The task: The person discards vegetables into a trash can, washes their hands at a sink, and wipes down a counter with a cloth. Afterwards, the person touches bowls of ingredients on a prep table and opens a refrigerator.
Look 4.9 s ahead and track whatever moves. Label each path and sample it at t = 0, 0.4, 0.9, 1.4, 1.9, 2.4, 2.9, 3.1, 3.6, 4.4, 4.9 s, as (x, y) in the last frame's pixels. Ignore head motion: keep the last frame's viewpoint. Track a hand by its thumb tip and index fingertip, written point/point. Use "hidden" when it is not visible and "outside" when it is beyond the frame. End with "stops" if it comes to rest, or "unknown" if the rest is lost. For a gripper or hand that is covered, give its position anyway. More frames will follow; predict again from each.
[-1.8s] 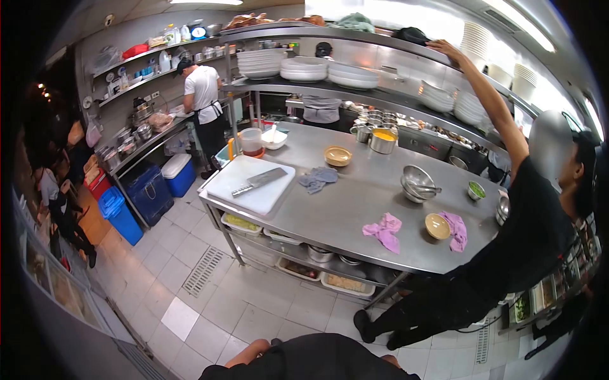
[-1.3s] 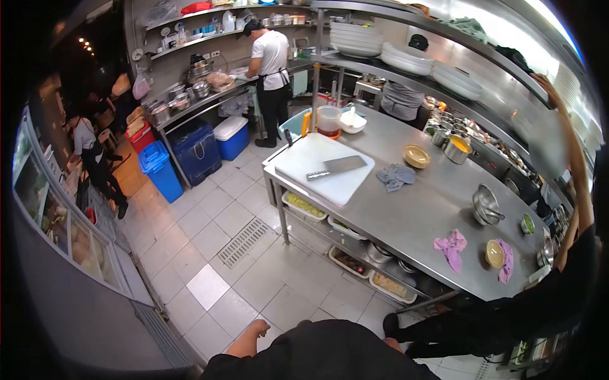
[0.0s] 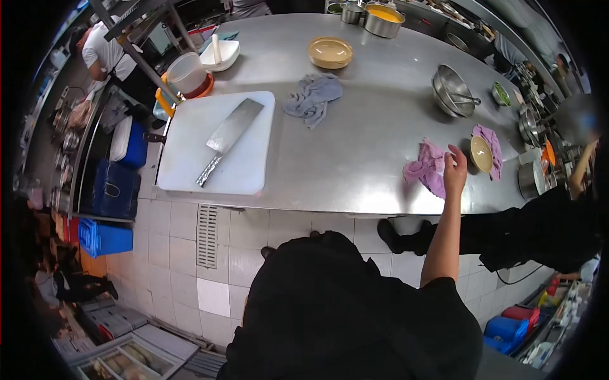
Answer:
pink cloth: (427, 168) (310, 162) (426, 193) (414, 94) (361, 100) (368, 118) (311, 100) (300, 149) (473, 192) (303, 174) (474, 197)
grey-blue cloth: (313, 97) (313, 97) (313, 97) (313, 97) (313, 97) (313, 97) (304, 106) (281, 164) (461, 191) (293, 193) (464, 195)
left hand: (257, 290)/(255, 292) (236, 274)/(234, 275) (234, 271)/(233, 272) (260, 250)/(259, 251) (267, 186)/(269, 194) (271, 146)/(269, 140) (270, 149)/(270, 144) (271, 152)/(271, 147) (275, 154)/(274, 147) (271, 148)/(268, 145) (273, 150)/(269, 144)
right hand: (445, 151)/(449, 144) (303, 174)/(305, 153) (422, 189)/(439, 185) (411, 78)/(421, 74) (362, 89)/(359, 79) (377, 108)/(374, 99) (294, 104)/(300, 90) (300, 165)/(300, 146) (462, 187)/(472, 184) (312, 191)/(307, 179) (469, 206)/(474, 200)

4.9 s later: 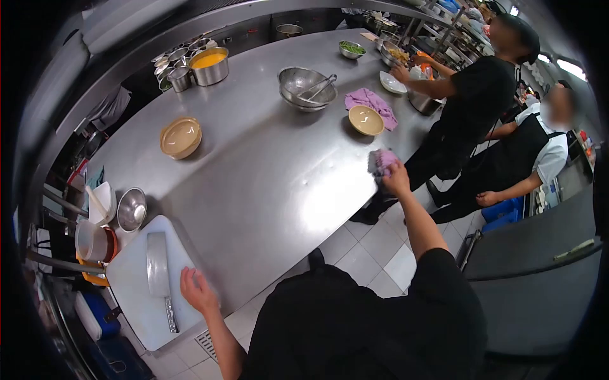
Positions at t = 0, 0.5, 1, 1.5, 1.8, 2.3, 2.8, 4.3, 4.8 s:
pink cloth: (384, 161) (291, 189) (279, 197) (279, 197) (279, 197) (279, 197) (279, 197) (285, 195) (281, 192)
grey-blue cloth: (375, 165) (282, 202) (276, 213) (276, 213) (276, 213) (276, 213) (276, 213) (284, 215) (283, 212)
tan clay dish with handles: (180, 138) (180, 138) (180, 137) (164, 129) (148, 123) stops
small steel bowl: (131, 209) (131, 209) (131, 209) (131, 209) (131, 209) (127, 203) (145, 170) (381, 212) (396, 269)
left hand: (198, 272)/(192, 269) (194, 253)/(189, 253) (192, 146)/(183, 145) (156, 123)/(150, 124) (120, 155)/(117, 156) (124, 215)/(127, 222) (142, 183)/(147, 188) (306, 187)/(295, 177) (295, 183)/(286, 177)
right hand: (385, 176)/(386, 166) (297, 204)/(287, 193) (341, 182)/(338, 180) (369, 276)/(370, 276) (367, 273)/(368, 270) (350, 236)/(349, 236) (363, 255)/(363, 256) (392, 222)/(390, 222) (402, 273)/(401, 275)

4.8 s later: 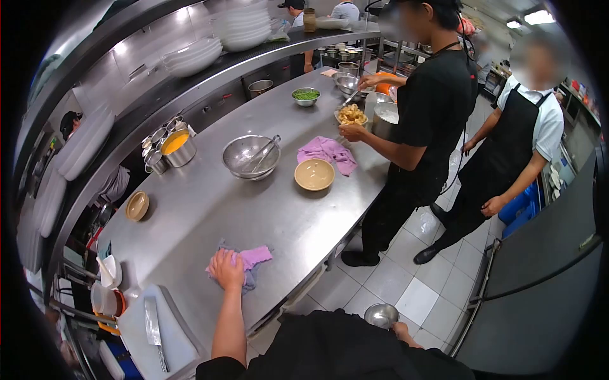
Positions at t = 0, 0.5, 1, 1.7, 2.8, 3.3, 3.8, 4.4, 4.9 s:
small steel bowl: (382, 317) (358, 289) (378, 307) (368, 298) (366, 302) stops
right hand: (391, 320)/(391, 321) (372, 295)/(372, 296) (386, 314)/(386, 314) (379, 301)/(380, 302) stops

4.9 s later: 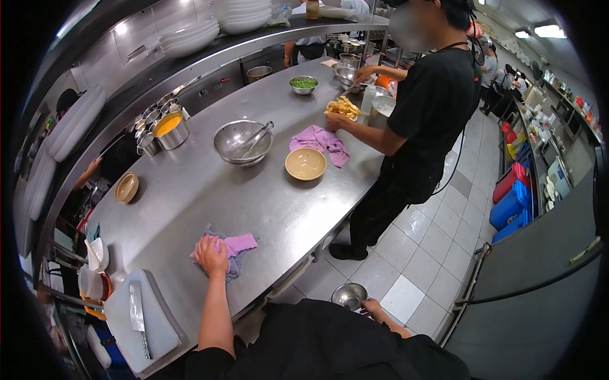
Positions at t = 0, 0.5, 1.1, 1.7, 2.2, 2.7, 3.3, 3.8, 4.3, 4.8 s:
pink cloth: (227, 246) (228, 246) (228, 246) (222, 241) (206, 224) (201, 210) (203, 211) (203, 218) stops
grey-blue cloth: (232, 264) (232, 264) (233, 264) (227, 259) (211, 242) (208, 224) (214, 212) (215, 228) stops
small steel bowl: (349, 297) (350, 299) (350, 299) (353, 297) (380, 270) (424, 162) (391, 88) (380, 93) stops
steel mixing bowl: hidden hidden hidden hidden (345, 66) (345, 66) (345, 66) (345, 66) (338, 62) (336, 85)
right hand: (361, 300)/(361, 301) (361, 301)/(362, 302) (361, 301)/(362, 302) (366, 302)/(366, 303) (388, 280)/(386, 281) (432, 168)/(432, 170) (404, 83)/(405, 87) (361, 61)/(361, 63) (348, 59)/(347, 60) (345, 67)/(344, 68)

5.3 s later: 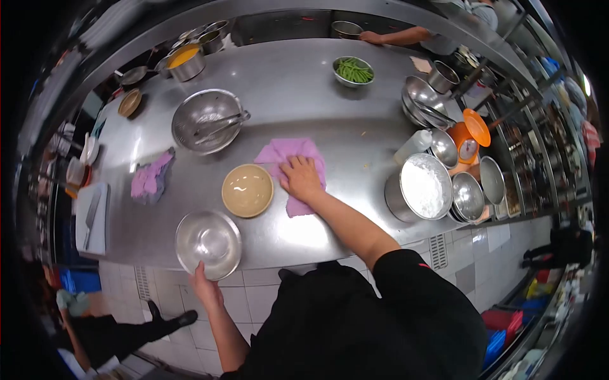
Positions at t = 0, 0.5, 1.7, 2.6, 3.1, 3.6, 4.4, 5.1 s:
purple-pink cloth: (293, 171) (363, 119) (335, 125) (357, 209) (211, 230) (119, 257) (99, 226) hidden
round tan bowl: (247, 190) (247, 190) (246, 183) (266, 132) (266, 132) (266, 132) hidden hidden
steel mixing bowl: (208, 245) (189, 236) (188, 231) (188, 231) (172, 270) (167, 326) (105, 299) (71, 274)
left hand: (202, 259)/(198, 251) (184, 246)/(185, 250) (234, 196)/(235, 186) (236, 258)/(247, 261) (173, 291)/(176, 289) (172, 340)/(177, 343) (103, 313)/(107, 317) (75, 299)/(77, 299)
right hand: (280, 173)/(284, 160) (357, 101)/(361, 95) (325, 118)/(327, 112) (344, 205)/(349, 191) (194, 240)/(183, 230) (109, 263)/(104, 259) (87, 211)/(87, 206) (59, 264)/(60, 260)

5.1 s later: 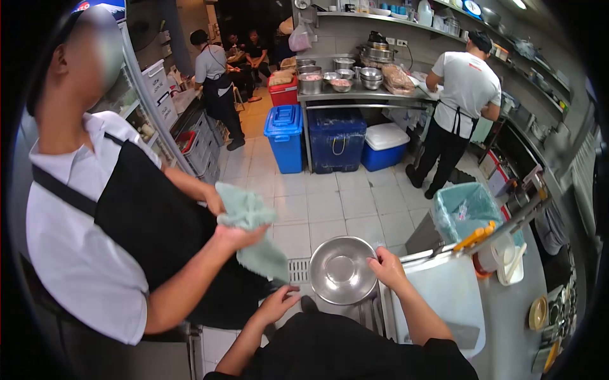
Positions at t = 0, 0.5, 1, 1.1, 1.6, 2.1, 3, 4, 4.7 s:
steel mixing bowl: (344, 270) (357, 192) (347, 144) (350, 138) (375, 97) (370, 71) stops
left hand: (297, 295)/(295, 290) (240, 223)/(251, 215) (286, 218)/(283, 221) (296, 197)/(292, 201) (308, 159)/(305, 163) (322, 121)/(320, 125) (345, 57)/(343, 55) (334, 63)/(329, 66) (333, 74)/(332, 74)
right hand: (370, 258)/(378, 259) (367, 188)/(368, 192) (358, 135)/(358, 139) (359, 132)/(359, 135) (374, 88)/(374, 91) (364, 73)/(363, 75) (364, 69)/(361, 70) (379, 129)/(378, 130) (380, 131)/(380, 134)

